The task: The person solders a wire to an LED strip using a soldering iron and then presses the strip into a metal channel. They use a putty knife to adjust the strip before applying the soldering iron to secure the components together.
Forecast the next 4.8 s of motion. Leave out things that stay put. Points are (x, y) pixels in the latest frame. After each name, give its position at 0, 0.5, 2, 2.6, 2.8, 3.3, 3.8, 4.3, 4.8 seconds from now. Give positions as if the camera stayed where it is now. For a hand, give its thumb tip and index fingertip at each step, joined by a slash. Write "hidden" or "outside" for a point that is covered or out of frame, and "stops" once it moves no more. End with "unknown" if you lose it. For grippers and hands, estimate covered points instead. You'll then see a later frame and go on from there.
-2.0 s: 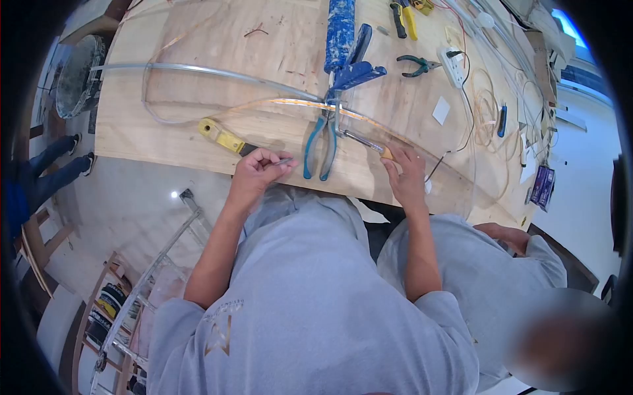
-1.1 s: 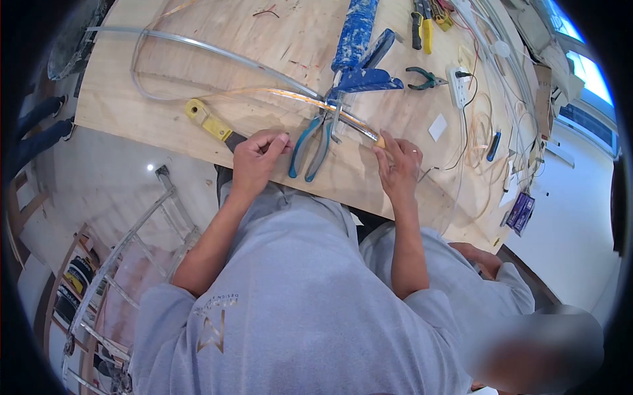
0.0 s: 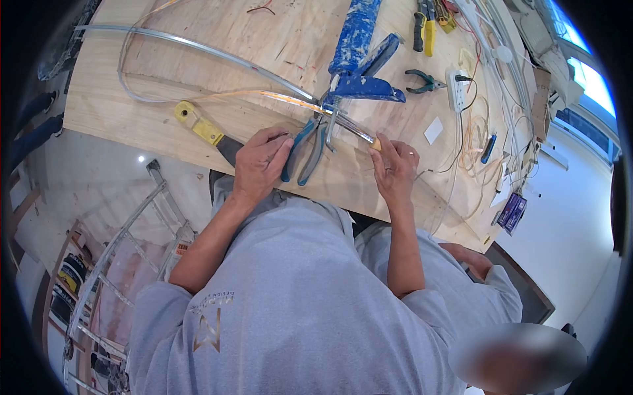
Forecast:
wooden-handled soldering iron: (376, 144) (374, 145) (373, 154) (503, 168) (539, 159) (548, 134) (408, 187) (371, 154) (375, 157)
small coil of solder wire: (286, 137) (287, 137) (289, 138) (262, 115) (271, 102) (250, 105) (267, 140) (273, 129) (275, 101)
left hand: (288, 143)/(290, 135) (289, 144)/(290, 135) (291, 145)/(292, 136) (258, 124)/(262, 119) (266, 108)/(271, 103) (244, 113)/(250, 106) (266, 148)/(266, 142) (278, 137)/(279, 127) (271, 113)/(279, 105)
right hand: (371, 152)/(381, 134) (370, 154)/(377, 135) (369, 163)/(378, 146) (495, 171)/(510, 161) (540, 164)/(537, 148) (541, 138)/(546, 139) (423, 187)/(415, 183) (389, 159)/(373, 155) (396, 166)/(379, 157)

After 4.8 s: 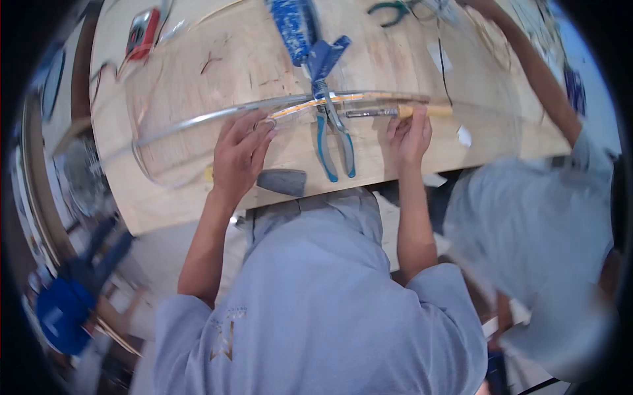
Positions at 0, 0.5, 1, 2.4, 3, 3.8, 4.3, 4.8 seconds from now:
small coil of solder wire: (265, 124) (256, 112) (267, 117) (278, 110) stops
left hand: (270, 135)/(271, 125) (256, 118)/(261, 108) (270, 128)/(274, 118) (277, 119)/(279, 111) stops

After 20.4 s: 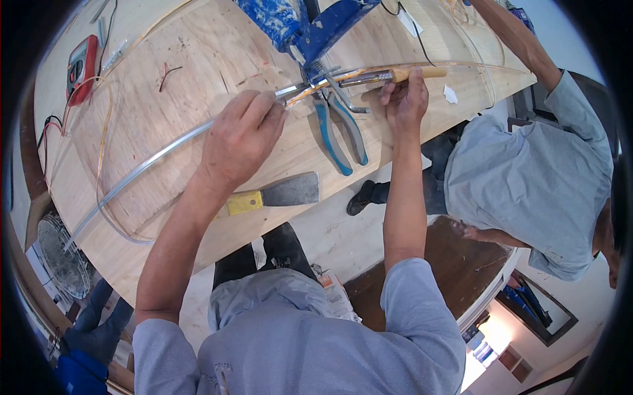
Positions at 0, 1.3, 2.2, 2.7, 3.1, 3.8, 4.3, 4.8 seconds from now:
small coil of solder wire: (280, 103) (271, 110) (278, 106) (278, 99) (280, 99) (281, 102) (276, 102) (234, 101)
left hand: (279, 118)/(274, 110) (276, 116)/(274, 94) (282, 114)/(281, 91) (279, 110)/(278, 87) (278, 108)/(279, 90) (280, 111)/(282, 92) (275, 111)/(277, 93) (233, 111)/(234, 89)

